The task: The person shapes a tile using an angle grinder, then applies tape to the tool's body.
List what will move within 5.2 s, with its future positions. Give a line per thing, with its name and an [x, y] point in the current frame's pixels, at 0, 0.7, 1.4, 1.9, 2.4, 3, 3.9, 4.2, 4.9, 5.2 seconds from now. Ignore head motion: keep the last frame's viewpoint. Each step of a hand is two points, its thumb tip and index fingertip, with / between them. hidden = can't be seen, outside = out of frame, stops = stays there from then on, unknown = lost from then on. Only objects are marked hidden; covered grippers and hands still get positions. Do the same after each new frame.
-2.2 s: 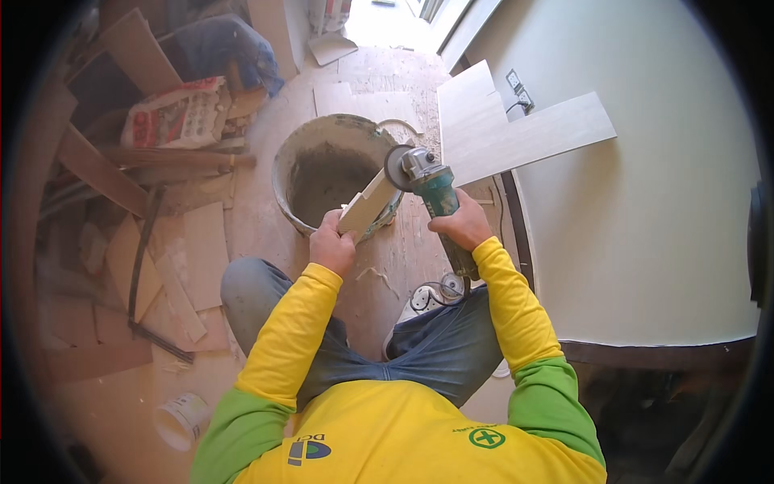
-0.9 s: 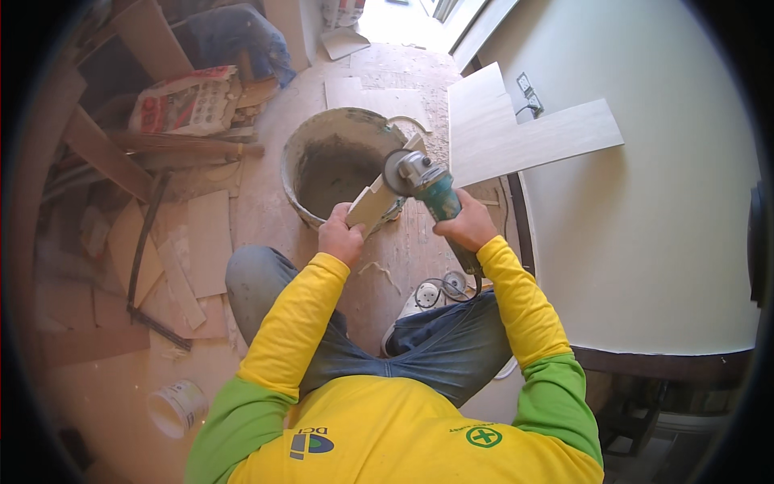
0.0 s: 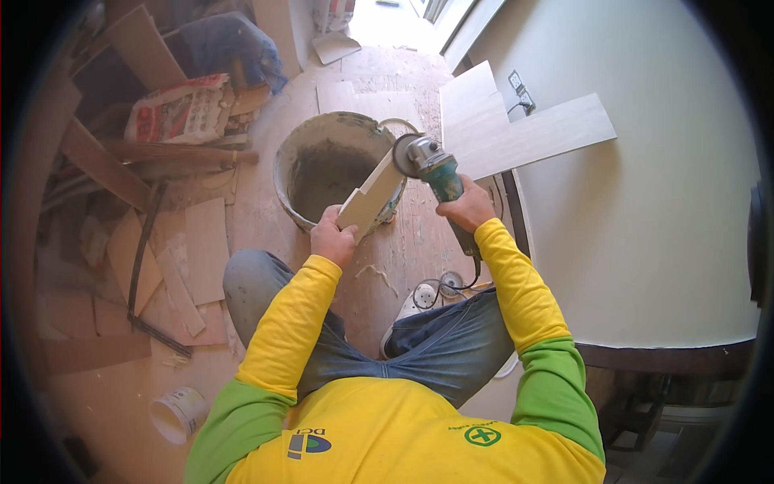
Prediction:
teal angle grinder: [445, 184] [426, 211] [447, 168] [452, 174] [500, 173] [450, 202] [460, 174] [442, 201] [485, 171] [490, 171]
narrow notched beige tile: [379, 189] [365, 205] [380, 186] [381, 186] [394, 188] [381, 199] [385, 188] [376, 198] [394, 188] [395, 187]
left hand: [354, 223]/[347, 206] [354, 223]/[345, 207] [356, 223]/[347, 207] [354, 225]/[347, 206] [364, 231]/[364, 216] [359, 226]/[357, 210] [361, 225]/[355, 210] [358, 226]/[354, 209] [366, 231]/[364, 215] [367, 233]/[366, 216]
right hand: [443, 201]/[455, 177] [428, 230]/[433, 195] [444, 184]/[453, 169] [447, 192]/[456, 173] [488, 182]/[495, 175] [446, 222]/[452, 188] [453, 194]/[462, 171] [441, 222]/[445, 187] [474, 177]/[481, 174] [481, 178]/[488, 173]

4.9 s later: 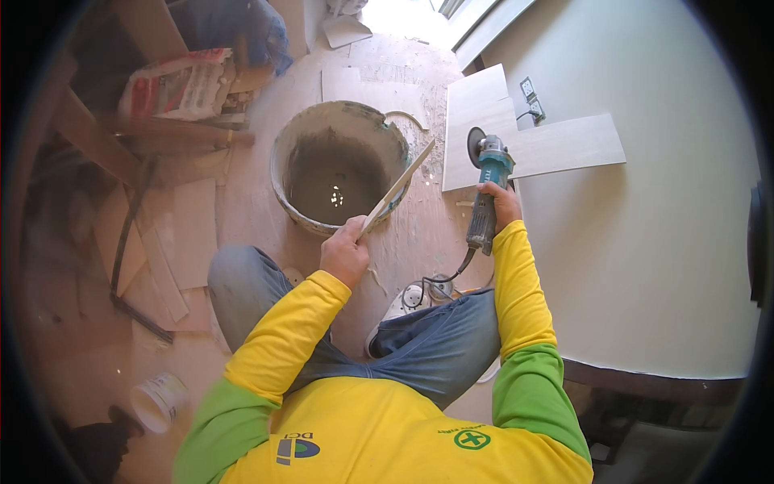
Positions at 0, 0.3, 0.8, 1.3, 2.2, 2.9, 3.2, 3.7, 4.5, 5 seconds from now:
teal angle grinder: [492, 178] [497, 179] [483, 183] [439, 209] [505, 182] [512, 180] stops
narrow notched beige tile: [398, 188] [399, 187] [384, 184] [375, 200] [389, 181] [388, 192] [381, 199] [389, 181] [376, 190] [382, 168]
left hand: [364, 230]/[364, 213] [365, 232]/[366, 214] [356, 222]/[350, 206] [360, 224]/[354, 204] [347, 214]/[347, 196] [351, 235]/[358, 222] [353, 244]/[362, 228] [399, 203]/[377, 177] [387, 183]/[371, 171] [379, 149]/[371, 148]
right hand: [480, 183]/[487, 181] [487, 185]/[495, 180] [471, 198]/[478, 182] [437, 231]/[446, 192] [493, 188]/[498, 182] [502, 184]/[508, 180] stops

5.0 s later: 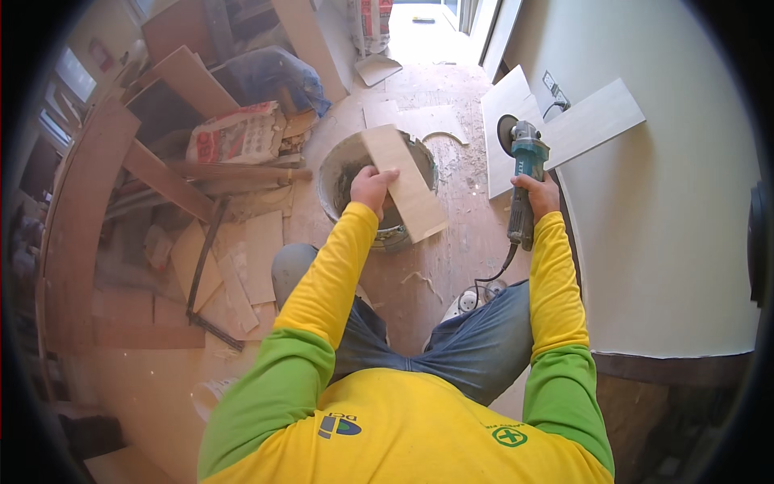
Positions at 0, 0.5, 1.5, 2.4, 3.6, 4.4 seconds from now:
teal angle grinder: [528, 167] [530, 168] [518, 170] [482, 178] [459, 186] [432, 197]
narrow notched beige tile: [404, 181] [407, 216] [403, 210] [404, 173] [395, 181] [381, 191]
left hand: [396, 166]/[392, 167] [400, 220]/[409, 222] [359, 239]/[364, 219] [380, 191]/[378, 191] [373, 197]/[373, 191] [376, 197]/[377, 184]
right hand: [516, 174]/[522, 171] [520, 177]/[524, 168] [508, 174]/[518, 171] [471, 192]/[483, 179] [448, 202]/[462, 182] [424, 216]/[433, 190]

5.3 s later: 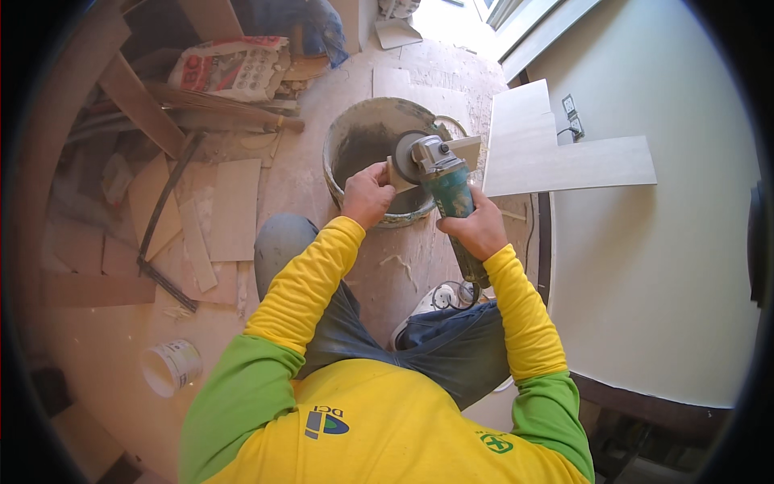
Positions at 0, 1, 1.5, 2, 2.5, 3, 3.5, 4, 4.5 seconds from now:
teal angle grinder: [453, 198] [446, 205] [459, 197] [454, 197] [486, 190] [494, 188] [488, 189] [456, 197] [438, 203]
narrow notched beige tile: [464, 152] [456, 155] [403, 170] [401, 172] [421, 167] [421, 167] [419, 166] [399, 169] [451, 157]
right hand: [444, 218]/[456, 188] [437, 219]/[452, 189] [447, 215]/[463, 187] [443, 216]/[459, 188] [476, 201]/[489, 188] [484, 197]/[495, 186] [478, 200]/[489, 191] [448, 219]/[464, 188] [434, 224]/[446, 190]

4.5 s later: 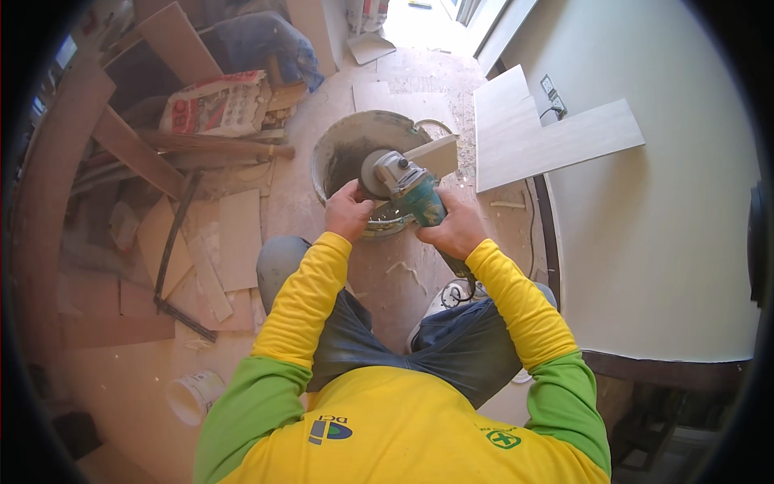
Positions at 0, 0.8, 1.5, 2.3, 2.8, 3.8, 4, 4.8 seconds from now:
teal angle grinder: [424, 204] [501, 164] [510, 163] [517, 176] [506, 174] [512, 178] [504, 181] [446, 241]
narrow notched beige tile: [433, 159] [399, 175] [399, 195] [403, 184] stops
left hand: [372, 199]/[372, 180] [362, 201]/[360, 180] [372, 230]/[364, 227] [391, 248]/[375, 239] [456, 244]/[449, 226] [483, 222]/[482, 219] [507, 228]/[500, 225] [441, 269]/[425, 254]
right hand: [424, 225]/[431, 190] [488, 178]/[499, 164] [497, 172]/[502, 165] [505, 181]/[508, 175] [504, 171]/[498, 173] [513, 174]/[493, 176] [505, 175]/[493, 172] [574, 165]/[562, 166]

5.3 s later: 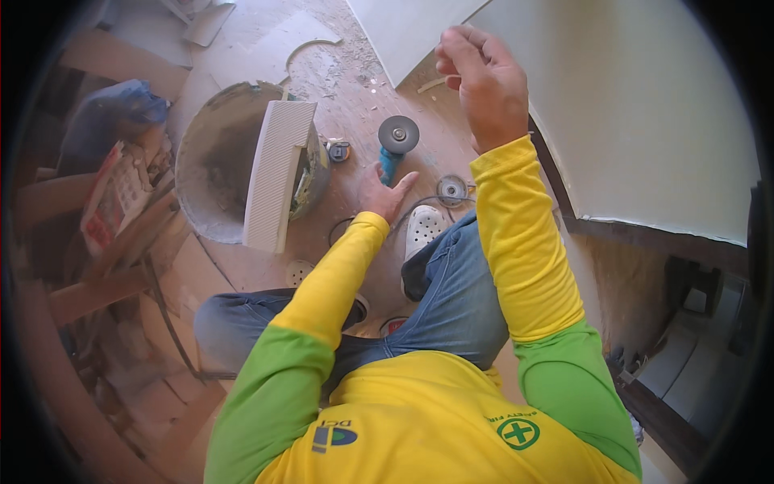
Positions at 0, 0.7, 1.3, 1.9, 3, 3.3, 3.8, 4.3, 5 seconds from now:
left hand: [413, 177]/[377, 163] [327, 179]/[274, 143] [335, 178]/[280, 143] [328, 178]/[287, 143] [327, 174]/[286, 143] [324, 179]/[275, 142] [323, 176]/[270, 141] [323, 180]/[289, 143] [334, 183]/[284, 144]
right hand: [450, 30]/[448, 30] [327, 195]/[315, 186] [323, 179]/[320, 173] [325, 187]/[322, 179] [315, 182]/[318, 162] [314, 202]/[309, 179] [320, 202]/[309, 180] [321, 202]/[311, 182] [324, 202]/[317, 190]

